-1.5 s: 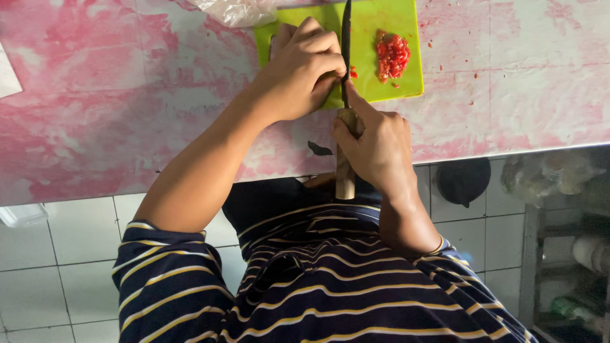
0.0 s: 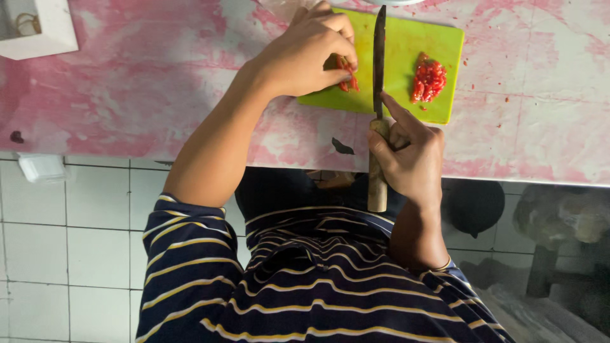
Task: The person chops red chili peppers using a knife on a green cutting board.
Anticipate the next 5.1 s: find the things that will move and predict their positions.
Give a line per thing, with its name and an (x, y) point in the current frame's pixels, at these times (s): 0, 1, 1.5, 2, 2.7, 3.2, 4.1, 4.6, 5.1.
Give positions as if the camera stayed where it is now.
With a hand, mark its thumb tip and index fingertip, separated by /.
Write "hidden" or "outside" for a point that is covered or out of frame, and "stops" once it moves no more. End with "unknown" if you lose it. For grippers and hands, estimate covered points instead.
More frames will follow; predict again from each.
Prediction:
knife with wooden handle: (378, 109) (387, 111) (379, 112) (377, 112) (369, 108) (369, 96) (364, 96) (356, 110) (361, 104)
left hand: (348, 79)/(348, 69) (352, 61)/(351, 58) (355, 80)/(351, 73) (355, 72)/(355, 67) (356, 74)/(347, 69) (357, 75)/(349, 70) (354, 77)/(347, 69) (351, 73)/(345, 72) (347, 79)/(352, 75)
right hand: (373, 136)/(386, 96) (379, 142)/(397, 100) (370, 141)/(387, 98) (369, 141)/(386, 99) (355, 129)/(372, 92) (352, 117)/(373, 77) (353, 123)/(372, 84) (342, 137)/(362, 98) (351, 134)/(367, 90)

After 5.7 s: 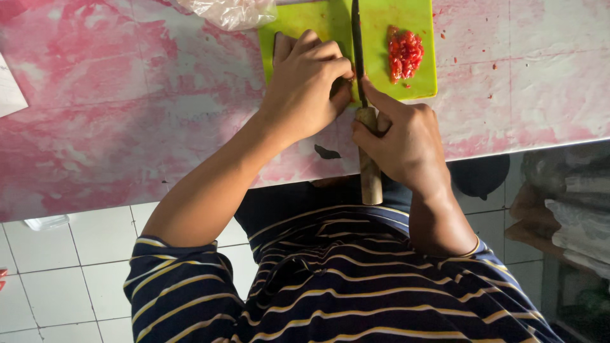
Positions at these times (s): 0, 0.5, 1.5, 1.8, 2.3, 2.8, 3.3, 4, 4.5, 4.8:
knife with wooden handle: (364, 99) (363, 104) (368, 114) (374, 116) (365, 111) (365, 103) (368, 117) (361, 103) (366, 119) (364, 106)
right hand: (355, 127)/(366, 78) (361, 138)/(367, 91) (363, 139)/(370, 95) (368, 142)/(372, 98) (358, 139)/(363, 94) (359, 129)/(363, 82) (362, 142)/(364, 98) (354, 131)/(357, 85) (361, 146)/(366, 101) (362, 128)/(364, 94)

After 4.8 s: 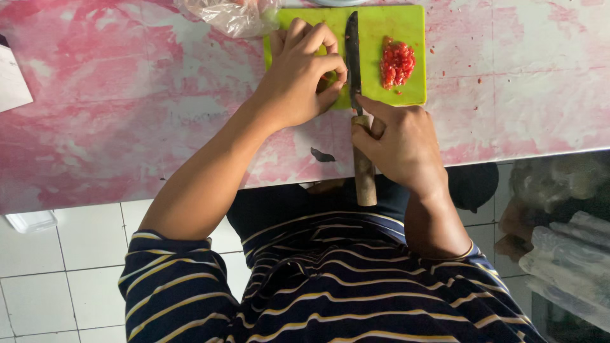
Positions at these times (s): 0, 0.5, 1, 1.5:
knife with wooden handle: (358, 109) (356, 106) (392, 100) (405, 104)
left hand: (336, 92)/(332, 87) (333, 91)/(331, 85) (342, 91)/(348, 87) (355, 113)/(359, 111)
right hand: (356, 129)/(359, 98) (349, 133)/(360, 90) (387, 126)/(403, 84) (410, 127)/(412, 84)

